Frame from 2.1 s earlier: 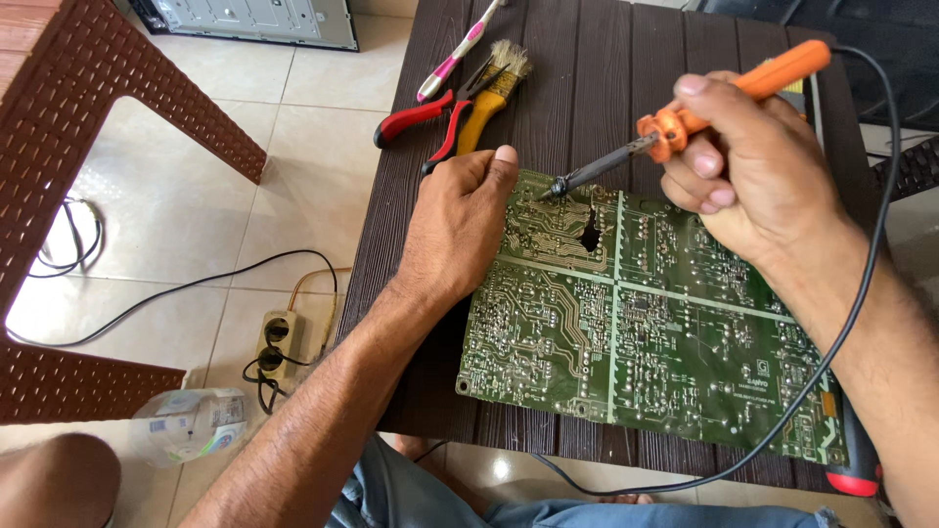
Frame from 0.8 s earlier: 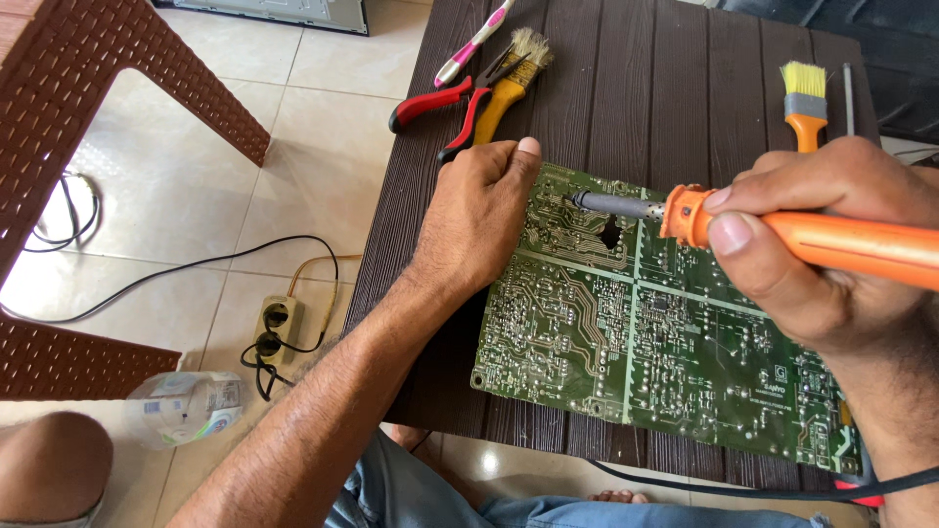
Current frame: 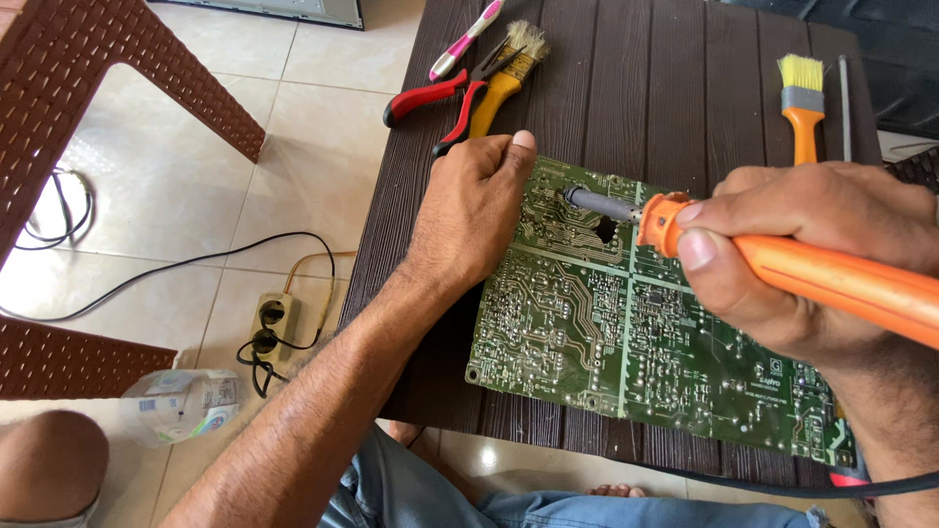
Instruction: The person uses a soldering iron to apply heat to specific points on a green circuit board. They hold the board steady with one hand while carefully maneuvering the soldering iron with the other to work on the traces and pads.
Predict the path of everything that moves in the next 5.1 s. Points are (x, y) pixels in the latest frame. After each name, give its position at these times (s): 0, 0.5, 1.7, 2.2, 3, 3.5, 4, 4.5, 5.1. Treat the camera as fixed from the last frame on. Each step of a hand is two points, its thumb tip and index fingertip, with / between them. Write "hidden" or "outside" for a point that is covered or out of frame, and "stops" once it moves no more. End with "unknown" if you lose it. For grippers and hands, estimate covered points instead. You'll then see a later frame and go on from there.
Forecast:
orange-handled soldering iron: (665, 224) (652, 237) (733, 152) (727, 154) (722, 150) (724, 147) (724, 138) (724, 134) (721, 124)
right hand: (689, 219)/(698, 227) (672, 239)/(680, 247) (791, 114)/(802, 126) (781, 109)/(783, 133) (766, 97)/(792, 128) (764, 91)/(794, 128) (756, 85)/(790, 115) (758, 77)/(789, 125) (779, 51)/(775, 85)

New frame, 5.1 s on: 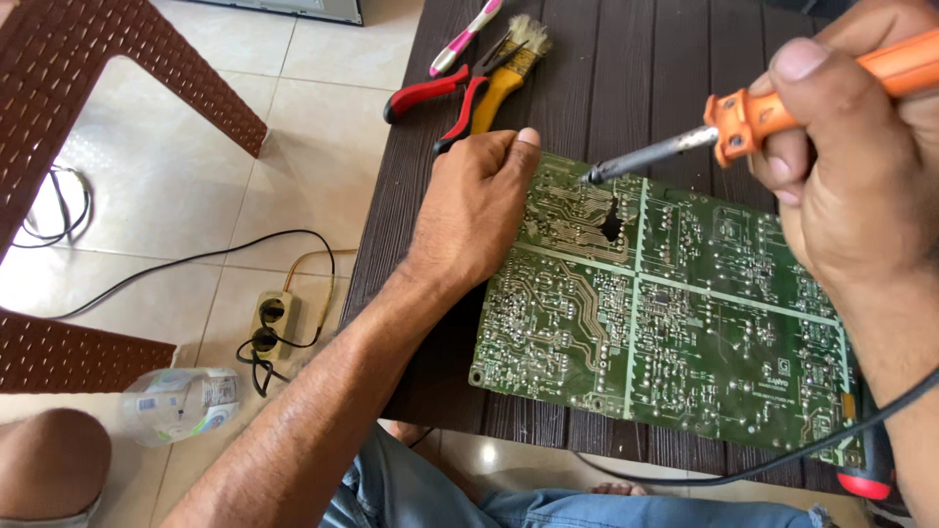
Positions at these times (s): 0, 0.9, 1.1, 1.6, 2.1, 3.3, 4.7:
orange-handled soldering iron: (732, 128) (675, 59) (672, 54) (660, 55) (661, 55) (667, 63) (678, 73)
right hand: (794, 54)/(789, 89) outside/(717, 5) outside outside/(678, 26) outside/(675, 20) (658, 2)/(695, 8) (677, 11)/(705, 45)

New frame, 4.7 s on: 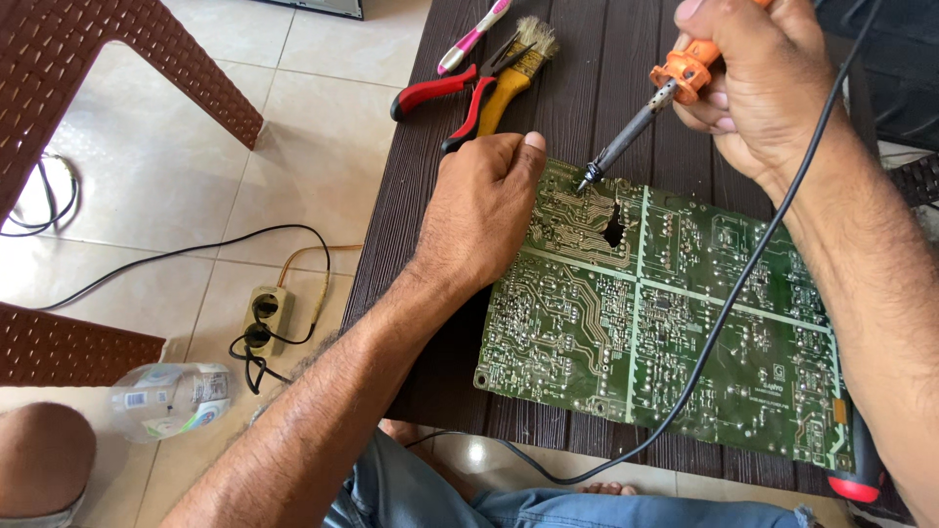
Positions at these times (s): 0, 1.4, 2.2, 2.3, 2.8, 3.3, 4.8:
orange-handled soldering iron: (682, 75) (694, 78) (685, 83) (680, 86) (668, 90) stops
right hand: (683, 12)/(709, 48) (709, 16)/(705, 52) (690, 19)/(704, 60) (682, 18)/(694, 65) (667, 19)/(680, 67) (667, 19)/(678, 68) (669, 15)/(688, 71)

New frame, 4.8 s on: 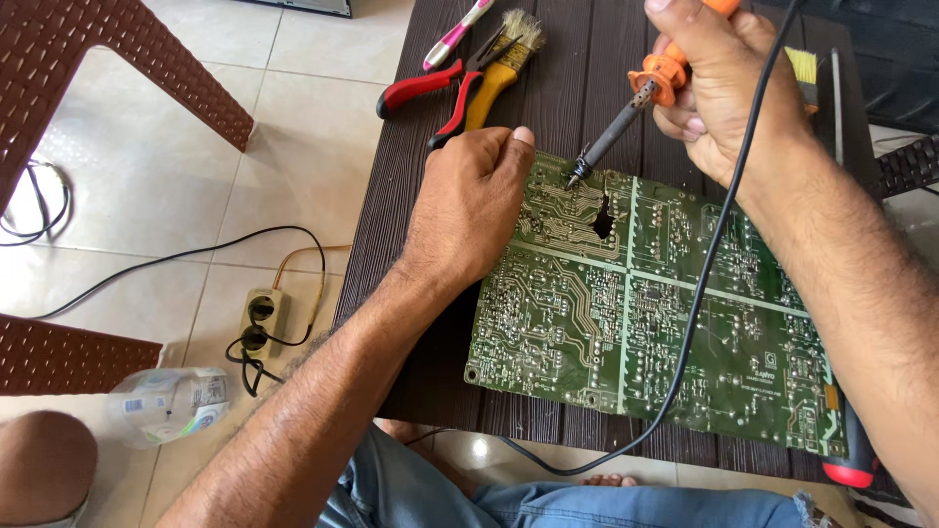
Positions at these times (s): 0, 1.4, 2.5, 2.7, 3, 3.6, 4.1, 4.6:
orange-handled soldering iron: (657, 78) (671, 69) (650, 77) (647, 79) (645, 81) (644, 79) (639, 83) (638, 75)
right hand: (654, 1)/(676, 58) outside/(690, 50) (644, 17)/(666, 59) (642, 17)/(660, 61) (641, 17)/(653, 55) (644, 13)/(655, 51) (631, 23)/(665, 60) (627, 20)/(657, 51)

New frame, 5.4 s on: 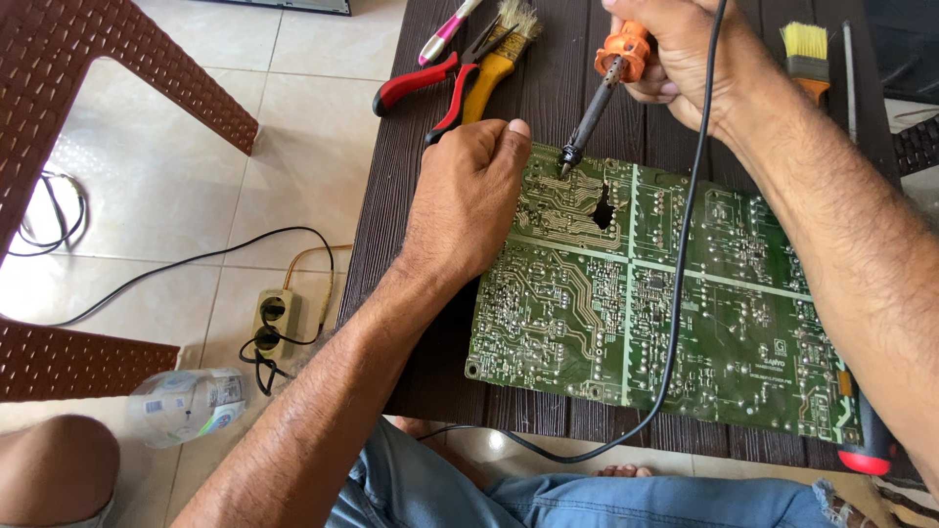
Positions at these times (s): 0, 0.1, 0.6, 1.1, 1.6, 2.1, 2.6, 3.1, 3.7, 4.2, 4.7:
orange-handled soldering iron: (622, 56) (624, 54) (635, 51) (644, 60) (643, 61) (639, 56) (634, 52) (634, 52) (660, 41) (657, 51) (653, 51)
right hand: outside/(644, 20) outside/(648, 20) outside/(653, 16) outside/(656, 38) (649, 6)/(654, 40) (640, 11)/(657, 37) (632, 8)/(639, 34) (639, 19)/(644, 41) outside/(662, 24) stops

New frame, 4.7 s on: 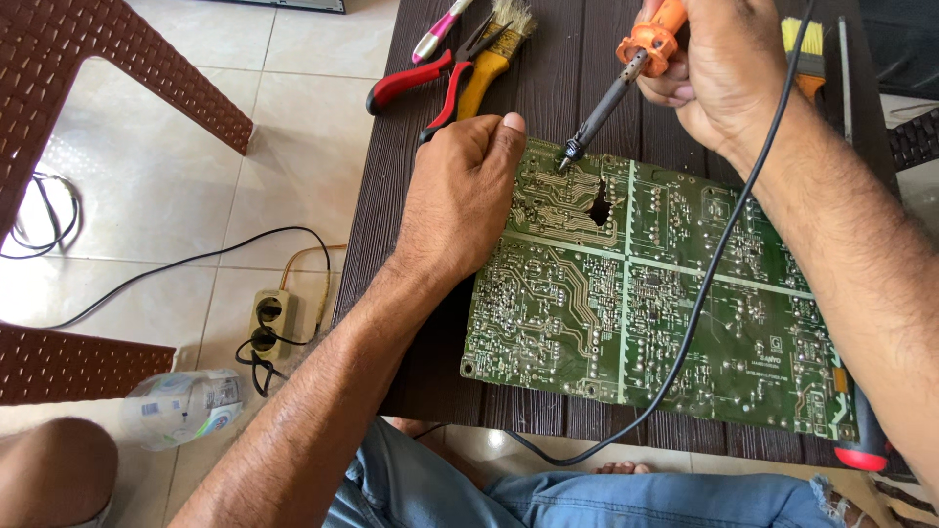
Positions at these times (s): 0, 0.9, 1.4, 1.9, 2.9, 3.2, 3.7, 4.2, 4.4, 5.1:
right hand: outside/(656, 24) outside/(668, 20) outside/(657, 31) outside/(652, 38) outside/(655, 45) outside/(681, 3) outside/(666, 31) outside/(675, 36) outside/(672, 30) outside/(663, 30)

